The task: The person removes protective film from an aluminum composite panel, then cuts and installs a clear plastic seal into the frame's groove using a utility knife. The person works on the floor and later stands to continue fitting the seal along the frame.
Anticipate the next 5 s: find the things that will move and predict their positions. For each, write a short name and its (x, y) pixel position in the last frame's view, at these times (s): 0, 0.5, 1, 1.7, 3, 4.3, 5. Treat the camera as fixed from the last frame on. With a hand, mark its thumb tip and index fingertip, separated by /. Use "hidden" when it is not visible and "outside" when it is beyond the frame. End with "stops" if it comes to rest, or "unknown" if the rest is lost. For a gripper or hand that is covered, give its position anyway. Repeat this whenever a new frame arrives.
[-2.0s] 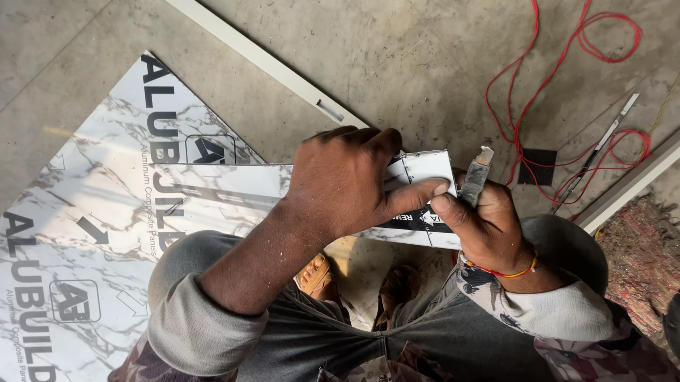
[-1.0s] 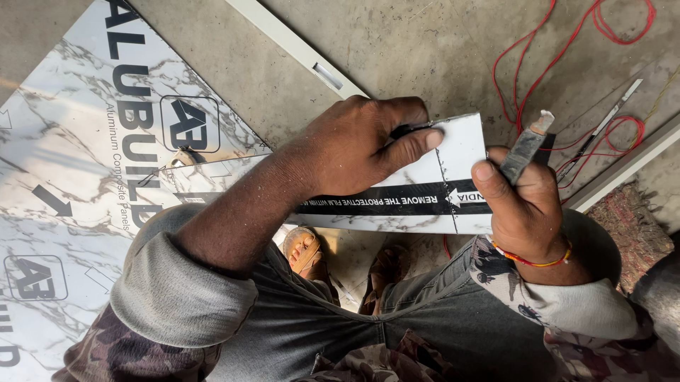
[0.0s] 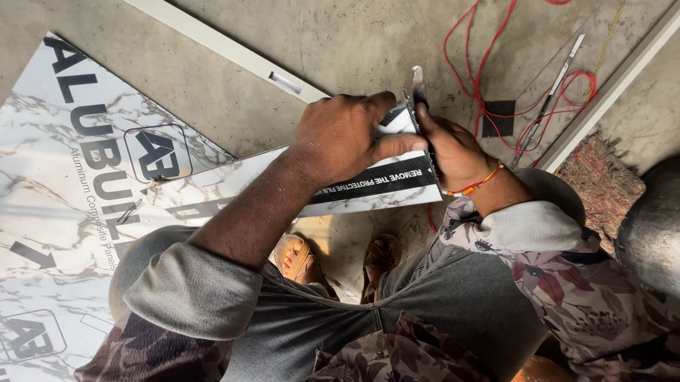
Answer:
marble-patterned panel strip: (335, 189) (323, 162) (331, 160) (328, 172) (353, 181) (357, 149) (389, 109)
utility knife: (420, 90) (416, 108) (461, 81) (429, 120) (409, 111) (449, 90) (501, 118)
small panel offcut: hidden hidden hidden (389, 114) (403, 154) (401, 83) (133, 136)
left hand: (418, 152)/(384, 112) (373, 106)/(351, 90) (370, 84)/(363, 92) (365, 90)/(376, 84) (388, 133)/(391, 127) (391, 116)/(402, 52) (79, 110)/(70, 120)
right hand: (426, 109)/(402, 126) (398, 128)/(411, 118) (431, 106)/(408, 111) (415, 158)/(411, 157) (428, 128)/(411, 100) (424, 132)/(425, 124) (461, 94)/(460, 95)

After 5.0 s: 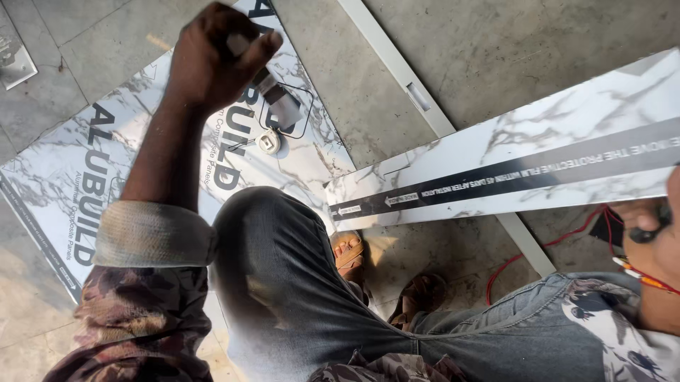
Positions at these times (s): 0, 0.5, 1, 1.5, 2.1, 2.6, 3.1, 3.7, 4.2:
marble-patterned panel strip: (521, 164) outside outside hidden hidden hidden hidden hidden hidden
utility knife: (648, 225) outside hidden hidden hidden hidden hidden hidden hidden
small panel offcut: (271, 90) (159, 213) (159, 213) (159, 213) hidden hidden hidden hidden hidden
white tape measure: (269, 141) (264, 132) (183, 240) hidden hidden hidden hidden hidden hidden
left hand: (276, 54)/(262, 59) (286, 149)/(286, 111) (231, 227)/(234, 223) outside unknown

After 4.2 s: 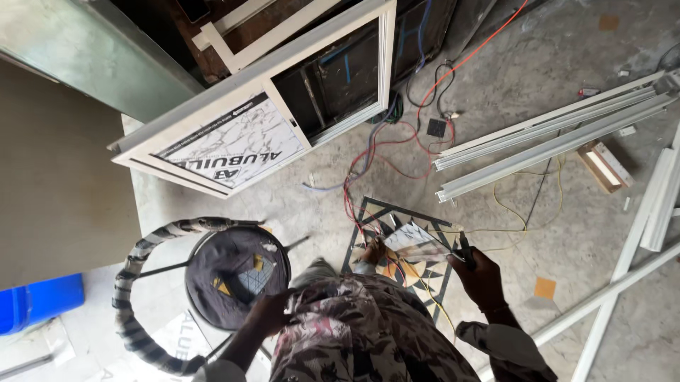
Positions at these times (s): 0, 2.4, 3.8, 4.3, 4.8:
marble-patterned panel strip: (416, 242) hidden (381, 111) (373, 123) (360, 126)
round-seat metal chair: (236, 276) (231, 258) stops
clear plastic seal strip: (372, 143) outside hidden hidden outside
left hand: (304, 319)/(300, 289) (372, 143)/(350, 146) (388, 112)/(376, 109) (378, 125)/(365, 124) (361, 130)/(352, 130)
right hand: (449, 258)/(457, 258) outside unknown

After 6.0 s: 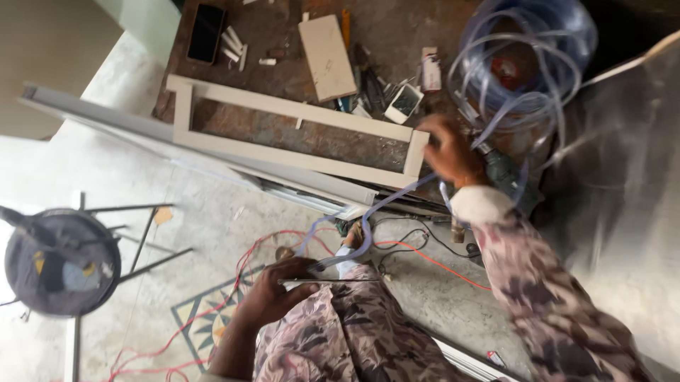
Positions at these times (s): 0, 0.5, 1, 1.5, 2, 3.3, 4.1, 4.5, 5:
marble-patterned panel strip: (324, 281) (350, 261) (328, 261) (376, 271) (327, 219) (268, 73) (248, 66) (250, 69) (268, 72)
clear plastic seal strip: (430, 178) (509, 176) (512, 189) (514, 199) (409, 229) outside outside (318, 3) (318, 6)
left hand: (316, 288)/(311, 271) (346, 271)/(338, 246) (315, 268)/(309, 244) (369, 284)/(371, 261) (309, 217)/(311, 203) (230, 30)/outside (168, 1)/outside (182, 25)/(206, 4) (220, 25)/outside
right hand: (422, 154)/(420, 137) (538, 206)/(527, 190) unknown

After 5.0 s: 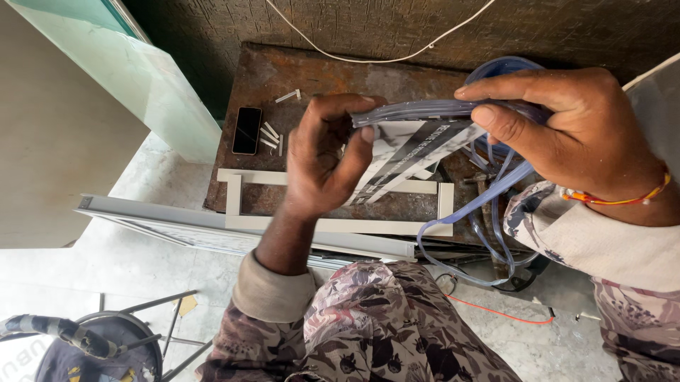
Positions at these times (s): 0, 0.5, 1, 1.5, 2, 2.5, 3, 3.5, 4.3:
marble-patterned panel strip: (402, 151) (405, 154) (402, 150) (419, 138) (417, 148) (399, 143) (402, 150) (401, 191) (394, 181)
clear plastic seal strip: (441, 108) (454, 109) (492, 108) (479, 85) (473, 95) (445, 88) (483, 132) (493, 188) (461, 179)
left hand: (366, 127)/(362, 101) (370, 113)/(401, 91) (380, 98)/(390, 90) (410, 94)/(429, 72) (419, 98)/(447, 61) (408, 101)/(364, 38) (385, 139)/(358, 94) (376, 206)/(350, 176) (379, 206)/(374, 206)
right hand: (481, 121)/(469, 98) (479, 126)/(472, 98) (517, 130)/(500, 96) (509, 89)/(483, 76) (477, 113)/(487, 91) (469, 106)/(479, 82) (542, 92)/(506, 71) (366, 135)/(371, 139) (362, 149)/(374, 129)

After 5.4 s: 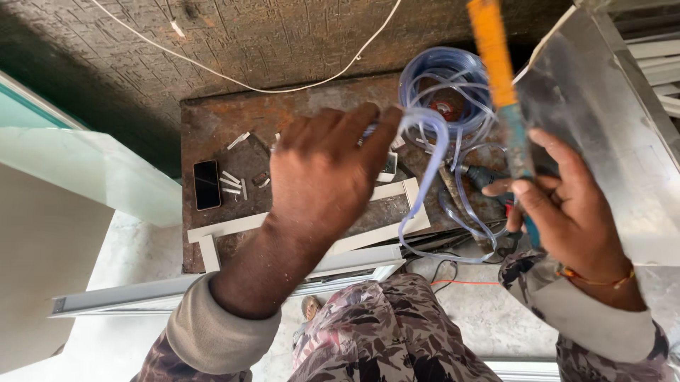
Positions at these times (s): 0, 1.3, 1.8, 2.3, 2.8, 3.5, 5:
marble-patterned panel strip: hidden (282, 161) (267, 152) (272, 149) (347, 192) (342, 181) (343, 181)
clear plastic seal strip: (430, 122) (419, 107) (406, 94) (422, 90) (425, 116) (410, 78) (394, 71)
orange and blue hacksaw blade: (508, 111) (397, 96) (381, 104) (425, 37) (421, 83) (392, 92) (371, 22)
left hand: (384, 131)/(388, 115) (373, 88)/(363, 99) (369, 77)/(364, 86) (378, 97)/(370, 99) (372, 62)/(357, 68) (359, 49)/(354, 43) (353, 55)/(342, 53)
right hand: (525, 185)/(532, 136) (419, 167)/(401, 102) (416, 165)/(400, 108) (423, 114)/(424, 93) (464, 141)/(457, 84) (424, 146)/(409, 96) (410, 139)/(403, 88)

